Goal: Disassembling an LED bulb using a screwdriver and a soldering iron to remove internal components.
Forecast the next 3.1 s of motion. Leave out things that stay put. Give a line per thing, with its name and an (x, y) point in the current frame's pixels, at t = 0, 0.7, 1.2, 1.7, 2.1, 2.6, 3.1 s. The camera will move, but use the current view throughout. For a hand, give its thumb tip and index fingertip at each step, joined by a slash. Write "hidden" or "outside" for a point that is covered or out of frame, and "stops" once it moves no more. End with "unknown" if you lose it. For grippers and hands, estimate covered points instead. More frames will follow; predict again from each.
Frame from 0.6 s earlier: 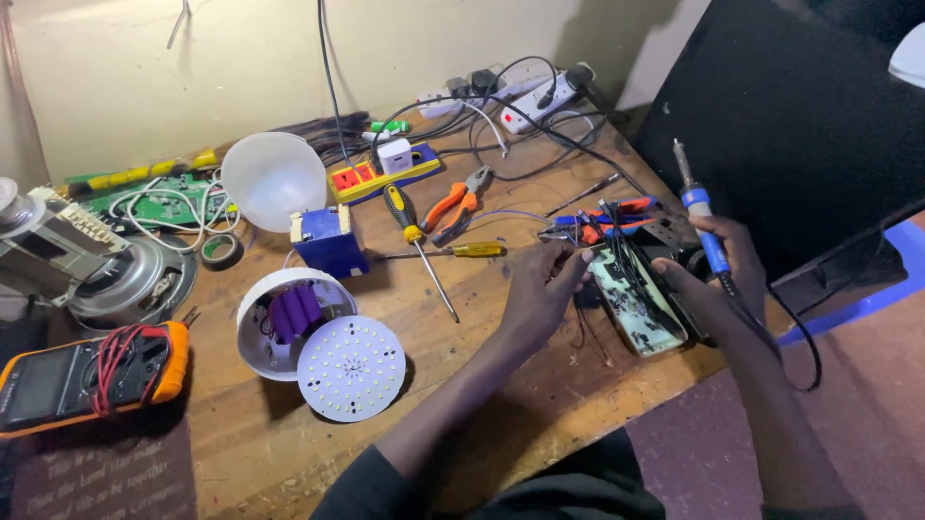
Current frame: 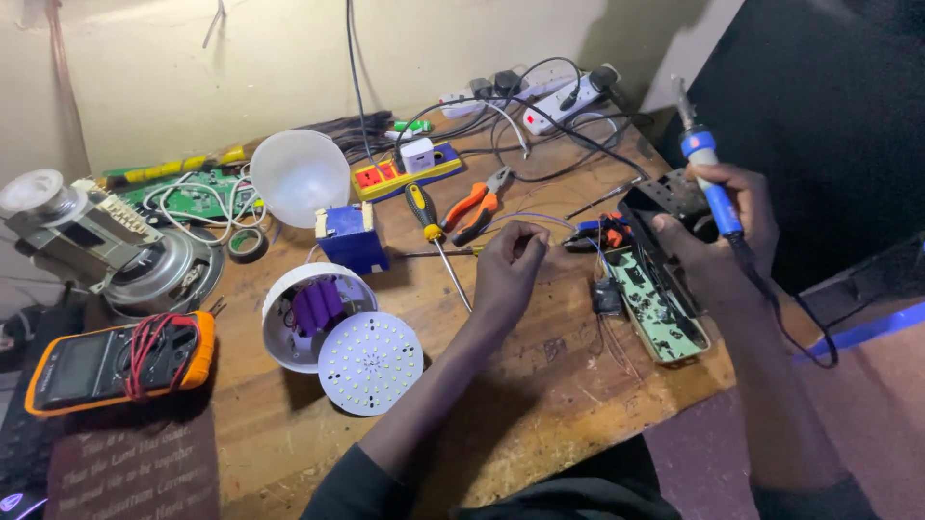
blue-handled soldering iron: (705, 163) (495, 250) (535, 239) (597, 302) (568, 290) (544, 278) (534, 299)
black soldering iron stand: (678, 202) (480, 284) (483, 269) stops
left hand: (542, 234)/(546, 241) (451, 283)/(445, 249) (466, 290)/(452, 250) (472, 279)/(458, 249) (493, 288)/(451, 236) (486, 282)/(442, 234) (332, 254)/(333, 236)
right hand: (658, 220)/(702, 173) (477, 294)/(489, 252) (529, 256)/(541, 245) (607, 305)/(617, 298) (573, 286)/(583, 285) (539, 281)/(558, 281) (431, 290)/(424, 272)

